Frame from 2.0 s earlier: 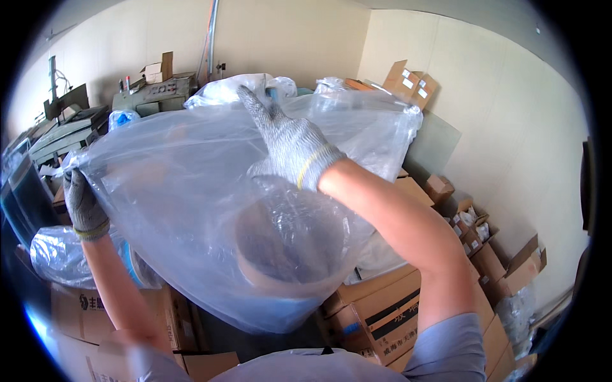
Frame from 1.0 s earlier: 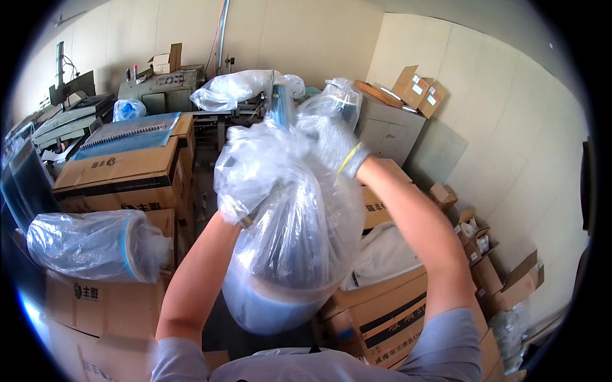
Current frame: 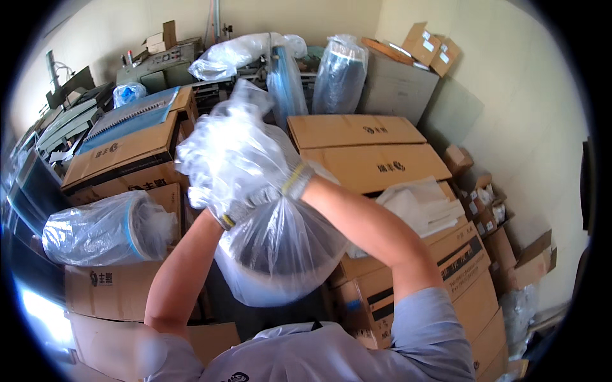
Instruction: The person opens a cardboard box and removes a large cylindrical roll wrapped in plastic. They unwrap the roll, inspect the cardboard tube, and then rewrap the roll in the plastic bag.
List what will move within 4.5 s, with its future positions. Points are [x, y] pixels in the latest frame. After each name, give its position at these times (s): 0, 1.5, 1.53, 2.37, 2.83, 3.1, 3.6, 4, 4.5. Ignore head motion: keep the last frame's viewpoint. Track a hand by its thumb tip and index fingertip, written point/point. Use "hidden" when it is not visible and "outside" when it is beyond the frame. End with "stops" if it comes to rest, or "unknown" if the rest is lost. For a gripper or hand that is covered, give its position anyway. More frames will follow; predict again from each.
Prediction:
large roll in clear plastic bag: [277, 239] [276, 258] [276, 260] [279, 248] [283, 252] [272, 254] [278, 265] [294, 263] [290, 260]
thin plastic tie string: hidden [385, 324] [392, 321] [350, 270] [228, 116] [188, 179] [244, 217] [267, 215] [266, 210]
left hand: [262, 185]/[266, 166] [222, 203]/[227, 206] [219, 210]/[222, 210] [244, 193]/[233, 179] [236, 176]/[238, 162] [211, 218]/[200, 212] [245, 224]/[249, 211] [273, 234]/[266, 237] [264, 231]/[266, 220]
right hand: [234, 158]/[233, 137] [390, 327]/[392, 329] [392, 323]/[394, 324] [254, 171]/[256, 172] [244, 244]/[236, 240] [250, 192]/[242, 182] [257, 201]/[247, 199] [266, 194]/[256, 204] [272, 206]/[270, 208]

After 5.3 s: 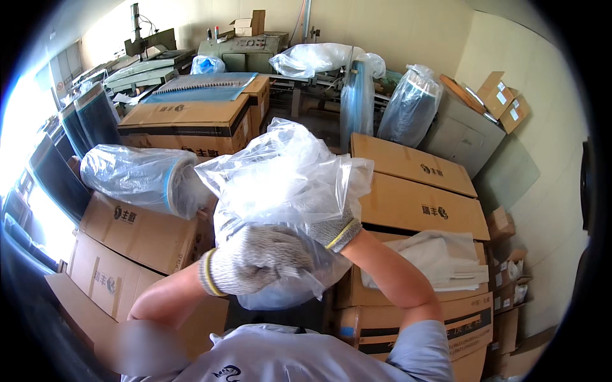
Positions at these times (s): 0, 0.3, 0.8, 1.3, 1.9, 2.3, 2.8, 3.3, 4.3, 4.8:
large roll in clear plastic bag: [282, 244] [282, 251] [283, 253] [284, 246] [280, 245] [248, 232] [205, 242] [215, 264] [290, 248] [283, 259]
long cardboard box with open flaps: [115, 285] [115, 285] [115, 285] [115, 285] [115, 285] [115, 285] [115, 285] [115, 285] [115, 285] [113, 297]
thin plastic tie string: hidden hidden [372, 199] [302, 182] [280, 198] hidden hidden hidden hidden hidden
left hand: [287, 274]/[294, 263] [285, 224]/[286, 202] [280, 200]/[291, 187] [284, 184]/[293, 173] [253, 205]/[253, 197] [247, 245]/[242, 224] [192, 234]/[185, 211] [233, 278]/[218, 265] [172, 340]/[170, 344] [163, 334]/[165, 347]
right hand: [291, 203]/[287, 194] [301, 208]/[303, 199] [319, 210]/[310, 220] [309, 190]/[304, 185] [325, 199]/[323, 188] [299, 251]/[311, 241] [214, 255]/[227, 246] [280, 267]/[289, 253] [368, 231]/[383, 209] [330, 256]/[343, 234]

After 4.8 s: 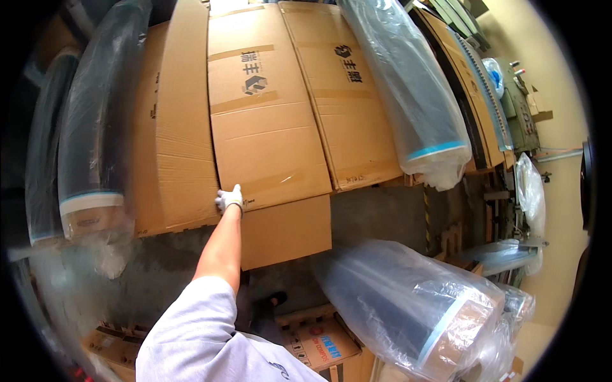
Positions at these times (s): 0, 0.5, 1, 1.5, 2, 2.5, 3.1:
large roll in clear plastic bag: [416, 308] [399, 295] [417, 308] [426, 306] [434, 298] [439, 296] [437, 280]
long cardboard box with open flaps: [263, 119] [245, 129] [268, 124] [282, 136] [262, 132] stops
left hand: [237, 186]/[219, 193] [281, 182]/[270, 169] [403, 186]/[397, 168] [291, 235]/[289, 219] [247, 255]/[240, 245] [229, 247]/[224, 244] [201, 286]/[197, 279]
right hand: [441, 357]/[453, 354] [442, 326]/[455, 321] [452, 341]/[464, 338] [459, 360]/[472, 358] [471, 354]/[465, 356] [459, 353]/[450, 358] [479, 326]/[484, 316]

